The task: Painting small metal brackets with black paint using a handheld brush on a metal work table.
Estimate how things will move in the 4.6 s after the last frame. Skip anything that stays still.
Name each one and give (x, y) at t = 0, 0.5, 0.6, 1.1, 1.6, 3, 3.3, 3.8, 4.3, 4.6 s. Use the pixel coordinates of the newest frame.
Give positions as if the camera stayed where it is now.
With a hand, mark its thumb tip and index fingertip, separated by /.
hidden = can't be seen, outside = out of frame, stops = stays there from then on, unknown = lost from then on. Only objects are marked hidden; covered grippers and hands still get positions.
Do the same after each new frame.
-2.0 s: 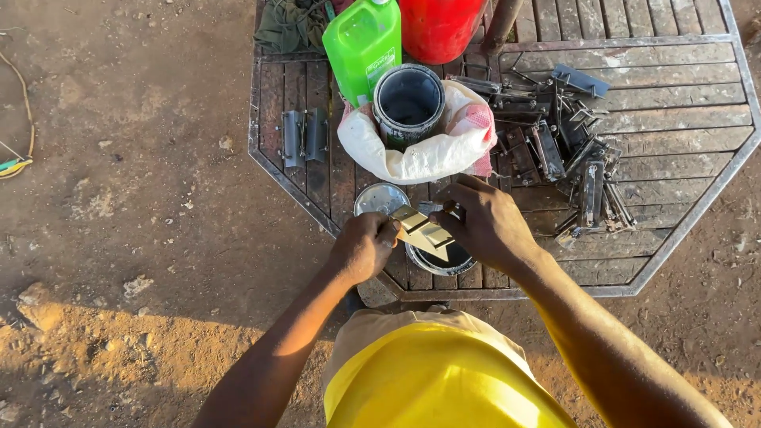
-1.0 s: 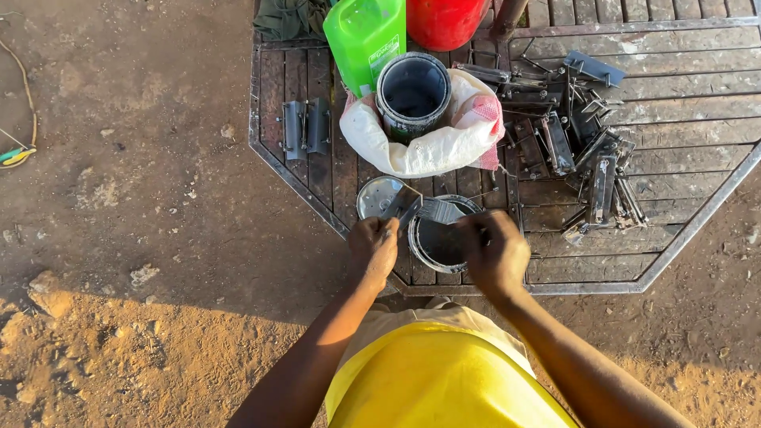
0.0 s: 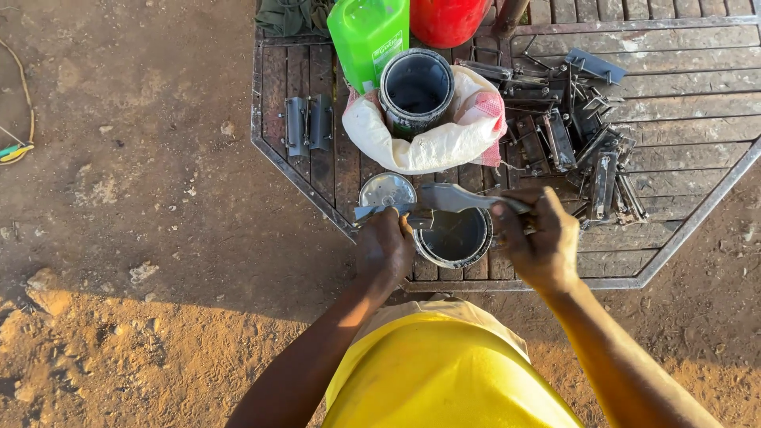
grey paintbrush: (466, 200) (482, 203) (467, 207) (447, 211) (455, 205) (510, 186) (511, 188) (511, 192) (507, 176) (514, 194)
metal angle bracket: (390, 214) (396, 209) (393, 208) (387, 204) (389, 202) (414, 194) (410, 199) (401, 201) (407, 210) (406, 207)
left hand: (399, 218)/(400, 229) (408, 213)/(405, 221) (409, 213)/(405, 220) (412, 216)/(407, 219) (412, 213)/(408, 221) (395, 175)/(390, 194) (391, 166)/(387, 176) (392, 156)/(390, 177) (409, 166)/(402, 188) (406, 168)/(405, 184)
right hand: (502, 204)/(506, 197) (505, 210)/(510, 208) (483, 213)/(491, 209) (461, 219)/(466, 213) (473, 215)/(477, 210) (545, 185)/(550, 189) (545, 186)/(549, 191) (552, 194)/(553, 187) (545, 181)/(543, 171) (565, 197)/(558, 186)

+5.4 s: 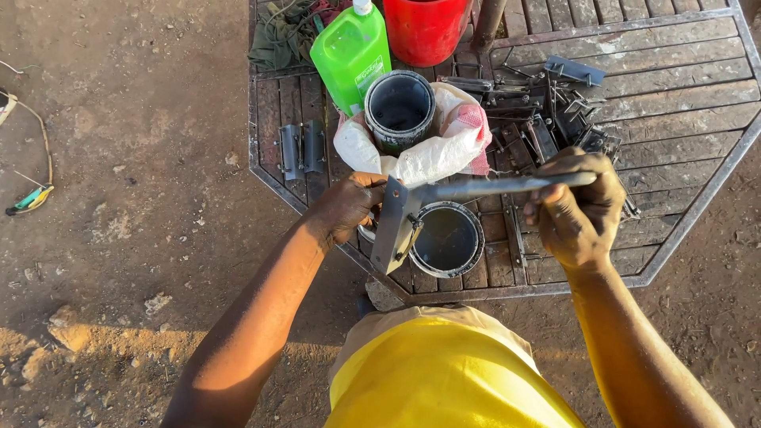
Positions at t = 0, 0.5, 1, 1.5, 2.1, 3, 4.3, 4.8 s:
grey paintbrush: (499, 187) (502, 169) (506, 166) (462, 215) stops
metal angle bracket: (396, 225) (403, 227) (395, 228) (391, 214) (352, 224) (354, 230) (379, 196) (387, 201)
left hand: (401, 185)/(404, 200) (400, 191)/(408, 198) (391, 194)/(403, 197) (372, 196)/(364, 211) (329, 216)/(322, 224) (326, 212)/(333, 226) (355, 180)/(364, 188) (365, 188)/(373, 203)
right hand: (555, 188)/(557, 180) (560, 164)/(548, 160) (565, 166)/(558, 161) (498, 224)/(497, 229) (491, 231)/(492, 240) (481, 194)/(481, 194) (398, 239)/(399, 239) (387, 236)/(395, 232)

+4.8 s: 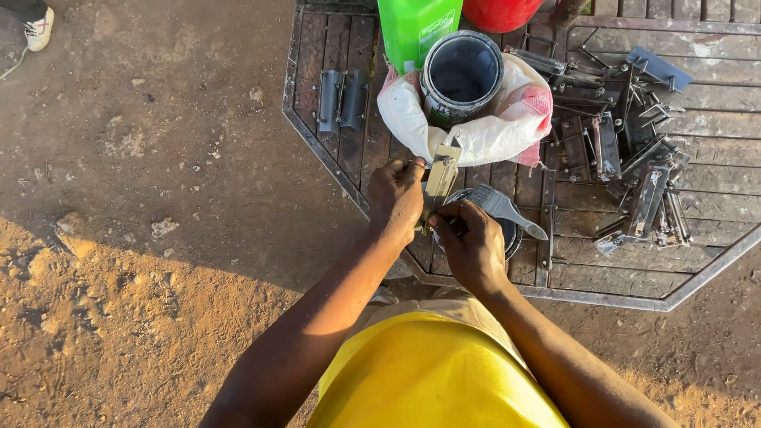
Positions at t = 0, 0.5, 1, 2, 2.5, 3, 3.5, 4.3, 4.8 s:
metal angle bracket: (440, 181) (448, 188) (454, 182) (401, 165) (341, 179) (316, 191) (293, 186) (336, 208) (345, 219)
flat metal strip with bolts: (444, 184) (451, 188) (452, 188) (402, 174) (340, 184) (320, 202) (301, 201) (342, 217) (348, 226)
left hand: (418, 162)/(422, 180) (430, 164)/(431, 187) (397, 190)/(396, 202) (384, 179)/(391, 188) (326, 189)/(324, 184) (301, 203)/(297, 191) (299, 200)/(289, 182) (338, 225)/(326, 188) (347, 232)/(339, 197)
right hand: (435, 220)/(442, 217) (432, 213)/(456, 206) (440, 201)/(452, 197) (380, 195)/(387, 188) (397, 220)/(407, 219) (425, 206)/(428, 194) (358, 179)/(366, 158) (389, 205)/(384, 194) (404, 211)/(403, 206)

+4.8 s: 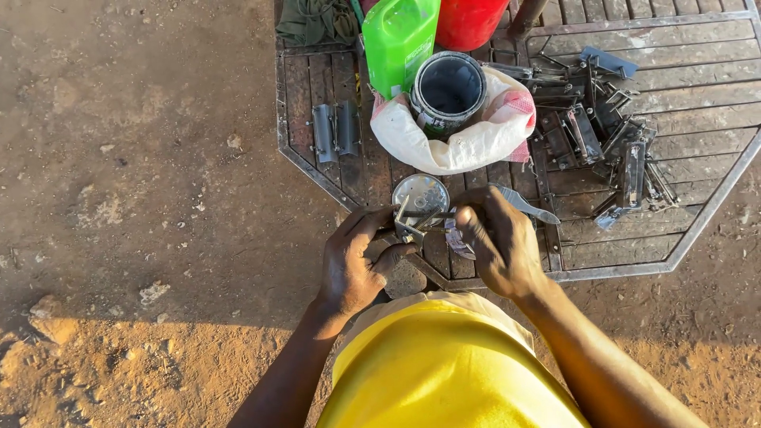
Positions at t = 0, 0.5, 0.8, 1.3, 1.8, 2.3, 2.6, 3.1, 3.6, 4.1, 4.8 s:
metal angle bracket: (408, 227) (416, 236) (418, 235) (411, 231) (392, 229) (376, 232) (356, 231) (331, 235) (349, 232) (376, 240) (387, 245)
flat metal strip with bolts: (413, 233) (422, 242) (423, 242) (416, 236) (397, 234) (380, 235) (364, 239) (345, 243) (369, 248) (386, 251) (396, 257)
left hand: (412, 238)/(398, 208) (422, 249)/(406, 216) (422, 248)/(405, 213) (415, 247)/(399, 214) (402, 242)/(384, 215) (384, 237)/(366, 218) (370, 240)/(347, 218) (340, 243)/(331, 234) (356, 234)/(341, 228) (377, 240)/(366, 235) (396, 258)/(378, 241)
right hand: (463, 208)/(454, 207) (466, 226)/(466, 229) (466, 223)/(461, 227) (463, 196)/(466, 246) (432, 219)/(437, 212) (460, 175)/(433, 216) (424, 229)/(427, 213) (406, 196)/(409, 198) (411, 221)/(407, 216) (440, 247)/(437, 233) (444, 255)/(442, 247)

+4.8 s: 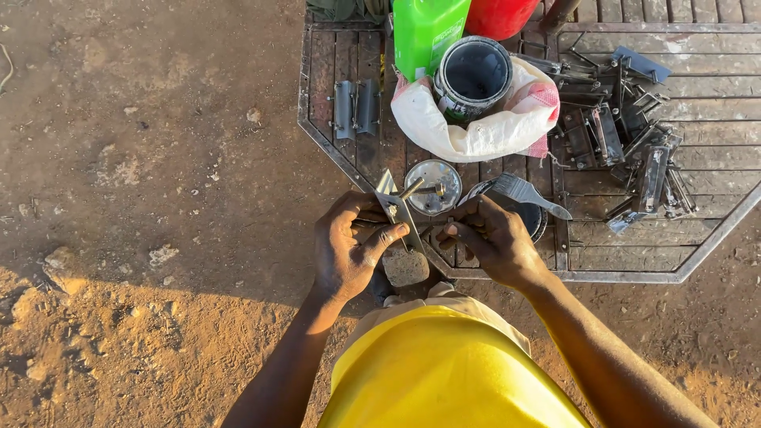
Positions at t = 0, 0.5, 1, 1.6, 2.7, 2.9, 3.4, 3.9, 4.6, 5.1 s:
metal angle bracket: (397, 209) (410, 207) (410, 198) (412, 192) (352, 200) (344, 202) (349, 208) (362, 216) (382, 215) (389, 210)
flat metal strip with bolts: (405, 222) (418, 216) (419, 210) (419, 206) (363, 212) (355, 217) (354, 222) (365, 230) (385, 229) (393, 224)
left hand: (406, 222)/(389, 206) (414, 217)/(396, 188) (419, 212)/(396, 181) (420, 205)/(402, 181) (355, 215)/(343, 202) (351, 217)/(338, 203) (355, 218)/(354, 199) (367, 225)/(365, 206) (381, 228)/(378, 197) (391, 216)/(381, 184)
right hand: (451, 229)/(451, 222) (451, 225)/(457, 213) (464, 192)/(459, 237) (465, 194)/(466, 225) (432, 210)/(439, 208) (430, 205)/(435, 205) (380, 189)/(377, 177) (402, 205)/(398, 194) (419, 189)/(424, 213) (429, 200)/(427, 191)

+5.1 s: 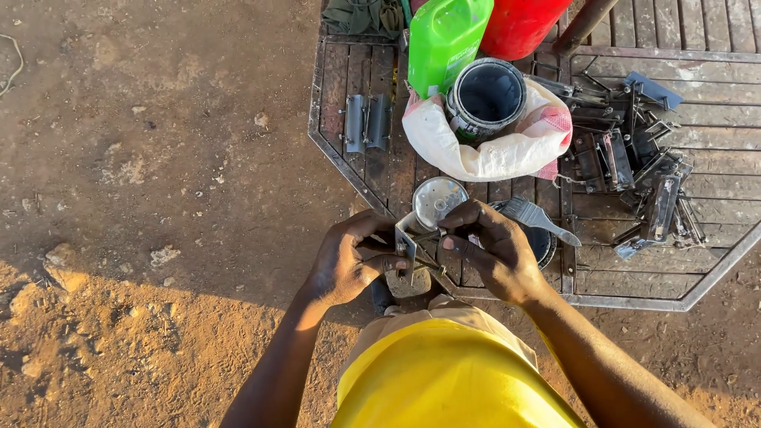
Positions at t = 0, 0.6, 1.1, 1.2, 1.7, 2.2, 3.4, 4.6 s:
metal angle bracket: (405, 244) (409, 247) (411, 246) (412, 245) (409, 243) (409, 245) (412, 250) (359, 233)
flat metal strip with bolts: (409, 258) (410, 259) (415, 259) (416, 258) (413, 257) (412, 258) (416, 262) (365, 254)
left hand: (407, 250)/(398, 217) (400, 255)/(398, 219) (413, 254)/(407, 211) (414, 255)/(407, 210) (403, 252)/(396, 204) (397, 252)/(390, 204) (409, 258)/(407, 221) (359, 249)/(350, 233)
right hand: (446, 235)/(443, 225) (447, 224)/(449, 246) (454, 224)/(451, 243) (462, 214)/(458, 241) (440, 240)/(441, 229) (448, 219)/(442, 231) (431, 256)/(437, 237) (453, 214)/(455, 210)

